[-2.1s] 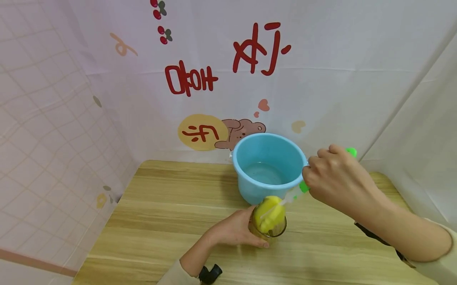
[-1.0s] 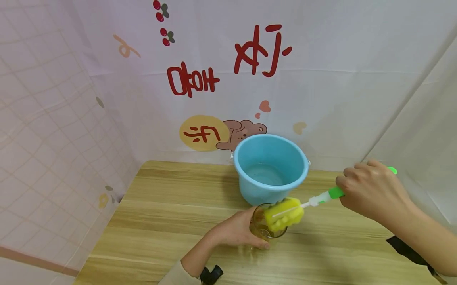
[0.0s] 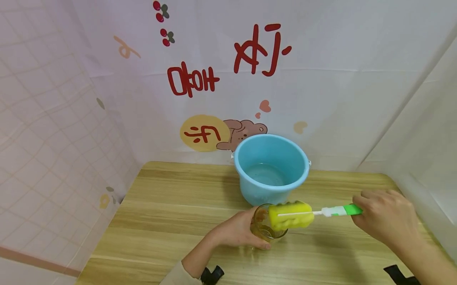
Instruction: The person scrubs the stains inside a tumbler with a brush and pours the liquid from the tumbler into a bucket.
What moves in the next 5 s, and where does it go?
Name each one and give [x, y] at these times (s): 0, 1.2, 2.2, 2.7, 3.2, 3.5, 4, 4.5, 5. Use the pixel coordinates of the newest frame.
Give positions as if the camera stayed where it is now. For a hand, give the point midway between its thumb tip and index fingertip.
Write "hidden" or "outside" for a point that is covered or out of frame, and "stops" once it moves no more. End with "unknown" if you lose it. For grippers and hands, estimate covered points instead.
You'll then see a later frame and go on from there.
yellow sponge brush with green handle: [341, 211] hidden hidden [365, 224] [363, 218] stops
right hand: [374, 214] [386, 229] [387, 234] [382, 236] [377, 233] stops

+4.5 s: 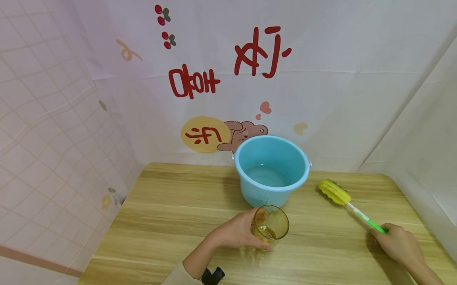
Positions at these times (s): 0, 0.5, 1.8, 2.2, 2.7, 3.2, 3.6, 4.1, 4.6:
yellow sponge brush with green handle: [363, 216] [362, 215] [374, 216] stops
right hand: [376, 233] [376, 232] [375, 225] [374, 211] [364, 201] [349, 192] [335, 187] [322, 181] [310, 176]

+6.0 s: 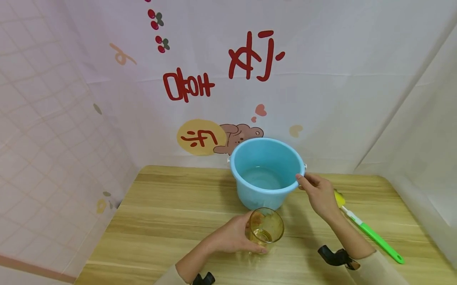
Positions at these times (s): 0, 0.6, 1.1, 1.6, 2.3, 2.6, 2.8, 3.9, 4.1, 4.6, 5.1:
amber glass tumbler: [265, 229] [258, 227] [246, 223] [235, 219] [224, 208] [220, 198] [218, 192] [216, 170] [216, 168] [219, 161] [223, 158]
left hand: [269, 234] [263, 232] [249, 227] [239, 222] [228, 210] [225, 202] [223, 196] [219, 169] [221, 167] [224, 161] [229, 156]

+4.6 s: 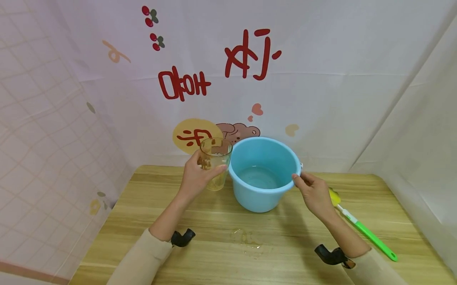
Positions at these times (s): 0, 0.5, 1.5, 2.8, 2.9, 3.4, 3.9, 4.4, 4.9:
amber glass tumbler: [215, 161] [220, 158] [226, 155] [232, 154] [233, 154] stops
left hand: [220, 161] [226, 155] [228, 151] [237, 154] [237, 154] [239, 154] stops

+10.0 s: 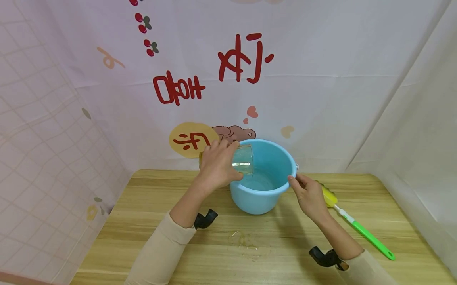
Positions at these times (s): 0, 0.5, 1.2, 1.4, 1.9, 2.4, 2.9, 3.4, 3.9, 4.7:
amber glass tumbler: [235, 159] [235, 159] [237, 160] [237, 160] [237, 160] [234, 160] [230, 158] [225, 157] [220, 159] [212, 166]
left hand: [241, 160] [240, 161] [242, 161] [241, 161] [241, 160] [241, 160] [236, 158] [229, 157] [223, 159] [216, 167]

